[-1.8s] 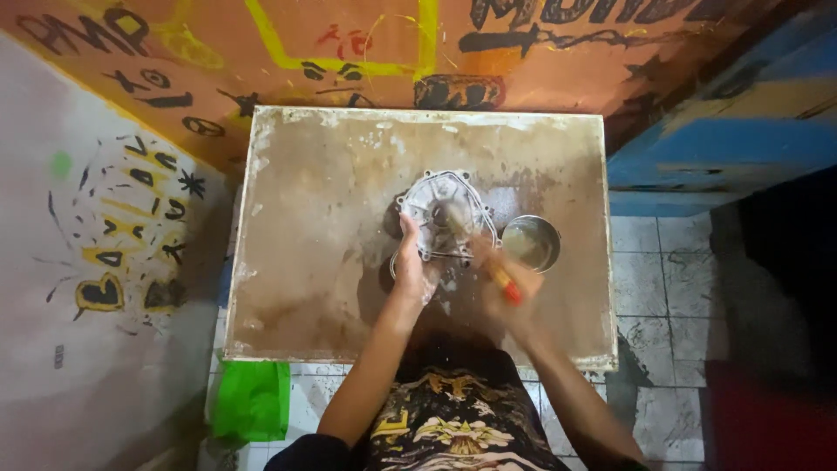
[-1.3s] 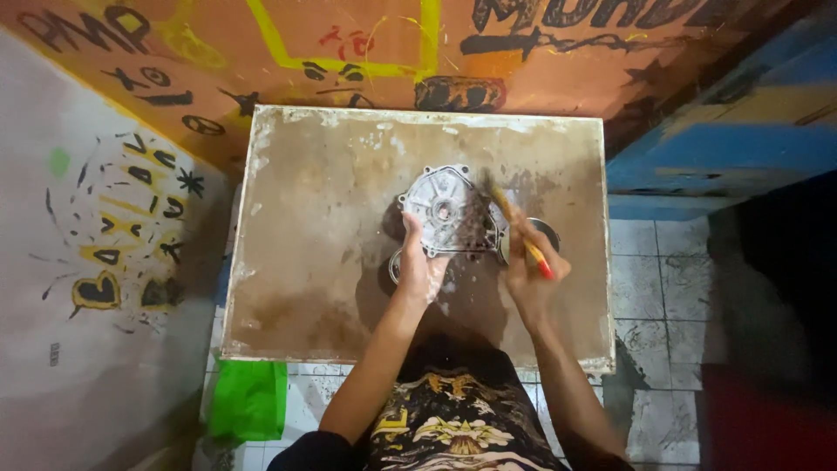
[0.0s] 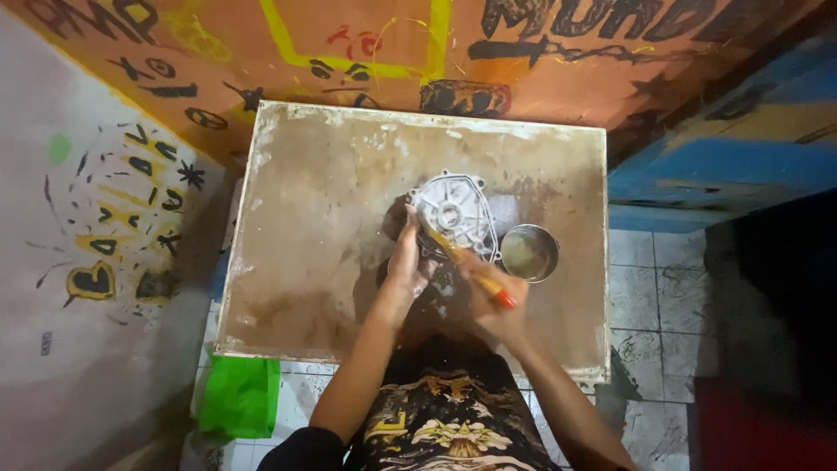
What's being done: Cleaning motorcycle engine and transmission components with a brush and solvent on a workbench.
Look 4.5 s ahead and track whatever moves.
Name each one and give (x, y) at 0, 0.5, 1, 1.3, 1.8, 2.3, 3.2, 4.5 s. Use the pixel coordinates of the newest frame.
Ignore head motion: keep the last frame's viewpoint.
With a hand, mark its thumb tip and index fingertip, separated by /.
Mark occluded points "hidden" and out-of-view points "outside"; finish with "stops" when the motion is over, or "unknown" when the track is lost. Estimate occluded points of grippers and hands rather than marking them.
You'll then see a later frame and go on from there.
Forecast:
silver ribbed gearbox cover: (451, 217) (442, 202) (442, 198) (434, 200) (449, 205) (454, 198) (454, 201) (449, 220)
yellow paintbrush with red tip: (463, 260) (478, 260) (531, 235) (513, 243) (491, 265) (480, 260) (460, 249) (484, 245)
left hand: (407, 208)/(442, 204) (399, 203)/(418, 193) (396, 201)/(428, 182) (393, 210)/(418, 191) (405, 224)/(452, 238) (412, 224)/(451, 240) (409, 212)/(445, 200) (430, 186)/(439, 184)
right hand: (491, 272)/(489, 254) (485, 274)/(483, 264) (506, 268)/(510, 249) (470, 298)/(470, 282) (498, 278)/(501, 268) (505, 278)/(499, 266) (474, 254)/(475, 240) (486, 260)/(479, 254)

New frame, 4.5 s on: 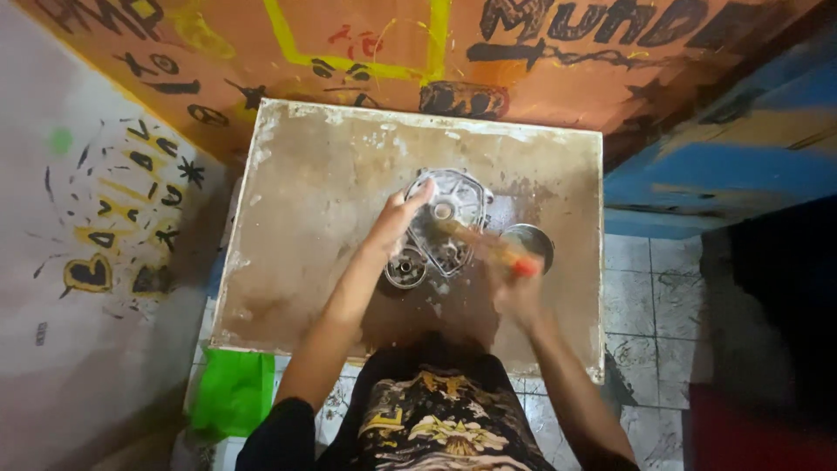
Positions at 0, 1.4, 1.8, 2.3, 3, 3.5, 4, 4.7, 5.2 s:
silver ribbed gearbox cover: (447, 218) (443, 226) (442, 216) (431, 201) (429, 203) (443, 210) (449, 212) (437, 201) (446, 204)
yellow paintbrush with red tip: (481, 243) (464, 293) (496, 256) (456, 265) (492, 233) (482, 235) (504, 239) (501, 223) (525, 216)
left hand: (430, 185)/(438, 184) (441, 196)/(443, 186) (422, 182)/(427, 176) (424, 221)/(429, 225) (418, 227)/(426, 207) (441, 239)/(446, 224) (448, 242)/(451, 251) (434, 230)/(436, 215) (442, 229)/(439, 206)
right hand: (483, 258)/(476, 252) (474, 297)/(474, 274) (480, 263)/(477, 245) (492, 264)/(484, 248) (496, 247)/(491, 234) (484, 236)/(484, 235) (469, 266)/(462, 248) (508, 250)/(507, 233) (535, 228)/(523, 216)

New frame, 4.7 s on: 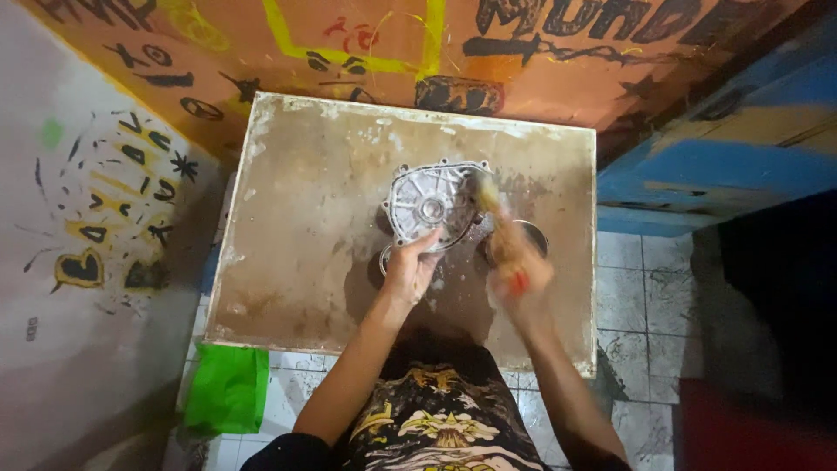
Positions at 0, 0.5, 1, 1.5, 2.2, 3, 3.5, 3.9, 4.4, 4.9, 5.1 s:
silver ribbed gearbox cover: (435, 204) (444, 208) (438, 208) (445, 211) (444, 206) (443, 214) (447, 217) (454, 219) (451, 221) (444, 210) (444, 220)
yellow paintbrush with red tip: (500, 229) (523, 222) (487, 246) (539, 222) (513, 238) (552, 213) (490, 258) (539, 229) (496, 251) (473, 263) (518, 228)
right hand: (507, 256)/(505, 239) (533, 234)/(521, 222) (510, 246)/(509, 251) (539, 237)/(535, 229) (536, 248)/(522, 249) (546, 233)/(528, 233) (510, 254)/(501, 258) (538, 243)/(521, 246) (511, 244)/(501, 245) (500, 263)/(492, 260) (528, 250)/(513, 245)

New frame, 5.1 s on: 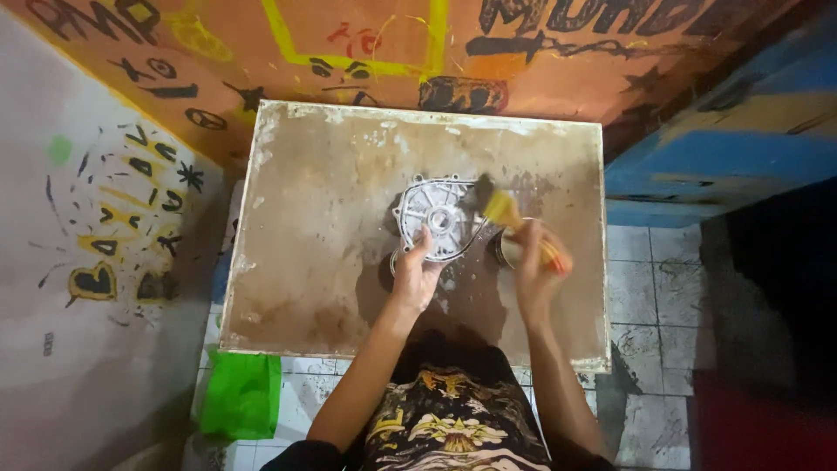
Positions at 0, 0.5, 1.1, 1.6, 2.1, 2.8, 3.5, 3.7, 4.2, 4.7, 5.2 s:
silver ribbed gearbox cover: (443, 217) (437, 227) (440, 244) (439, 246) (446, 244) (438, 240) stops
yellow paintbrush with red tip: (518, 224) (474, 282) (472, 286) (517, 255) (454, 283) (493, 263) (509, 262) (492, 277) (458, 289) (505, 263) (495, 270)
left hand: (426, 231)/(434, 216) (412, 240)/(427, 239) (417, 254)/(432, 250) (416, 252)/(429, 243) (412, 251)/(432, 248) (400, 243)/(420, 232) (398, 244)/(413, 230) (395, 247)/(413, 235) (396, 263)/(418, 254) (400, 248)/(413, 232) (398, 243)/(419, 230)
right hand: (528, 245)/(513, 241) (494, 278)/(491, 276) (474, 292)/(473, 288) (517, 259)/(513, 258) (457, 295)/(457, 283) (498, 267)/(496, 269) (487, 279)/(486, 273) (497, 282)/(492, 291) (465, 299)/(460, 292) (502, 267)/(503, 257) (499, 272)/(493, 265)

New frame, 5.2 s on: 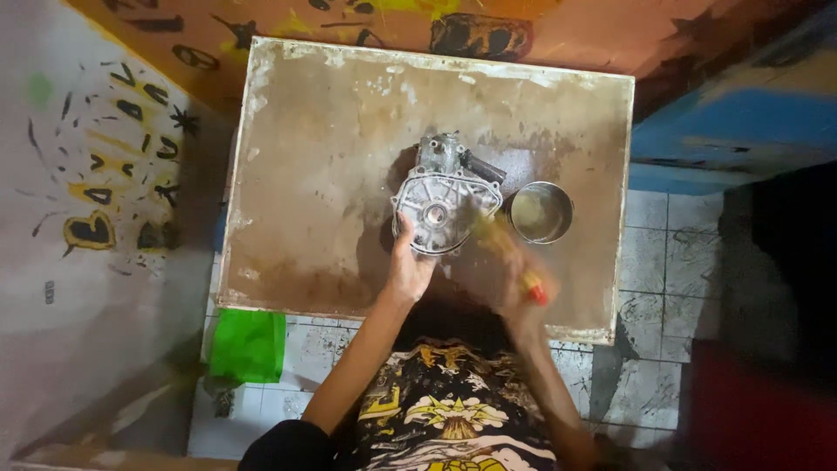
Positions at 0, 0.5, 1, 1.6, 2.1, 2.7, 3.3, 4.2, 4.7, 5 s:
silver ribbed gearbox cover: (443, 211) (450, 211) (456, 213) (458, 216) (465, 213) (452, 206) (446, 217) (418, 197) (439, 203) (444, 222)
yellow paintbrush with red tip: (506, 251) (456, 273) (499, 257) (512, 247) (491, 248) (484, 253) (504, 260) (547, 213) (465, 258) (520, 242)
left hand: (401, 216)/(425, 200) (406, 218)/(432, 208) (417, 215)/(440, 205) (436, 227)/(438, 214) (452, 237)/(445, 215) (432, 240)/(441, 224) (427, 256)/(436, 242) (400, 214)/(395, 224) (408, 209)/(417, 205) (437, 224)/(435, 213)
right hand: (510, 254)/(504, 246) (456, 288)/(457, 270) (487, 256)/(487, 246) (535, 262)/(515, 252) (481, 269)/(482, 261) (476, 276)/(480, 277) (493, 263)/(494, 261) (560, 216)/(537, 212) (479, 253)/(475, 245) (525, 237)/(518, 234)

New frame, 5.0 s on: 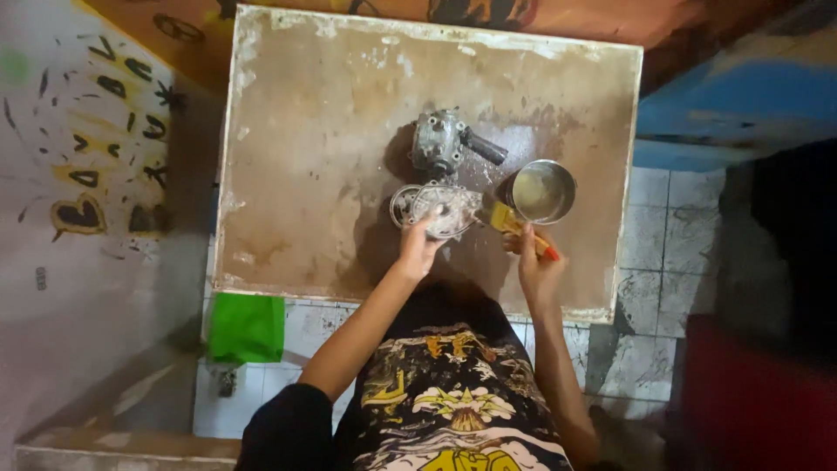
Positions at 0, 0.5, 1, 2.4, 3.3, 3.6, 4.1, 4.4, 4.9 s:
silver ribbed gearbox cover: (442, 211) (468, 197) (468, 194) (456, 200) stops
yellow paintbrush with red tip: (521, 232) (520, 266) (526, 273) (464, 232) (471, 233) (470, 231) (476, 238) (483, 251) (482, 247)
round metal flywheel: (412, 207) (412, 207) (412, 207) (414, 221) (408, 207) (408, 211) (404, 214) (393, 206) (393, 205)
left hand: (435, 213)/(433, 200) (460, 205)/(444, 197) (446, 202)/(446, 206) (419, 246)/(432, 200) (428, 219)/(406, 179) (427, 228)/(412, 185) (415, 236)/(422, 197) (408, 226)/(410, 185) (415, 218)/(397, 177)
right hand: (526, 227)/(519, 224) (529, 267)/(521, 265) (532, 273)/(527, 270) (467, 231)/(463, 230) (477, 229)/(473, 228) (479, 229)/(472, 227) (486, 233)/(478, 242) (495, 243)/(486, 253) (493, 241)/(483, 249)

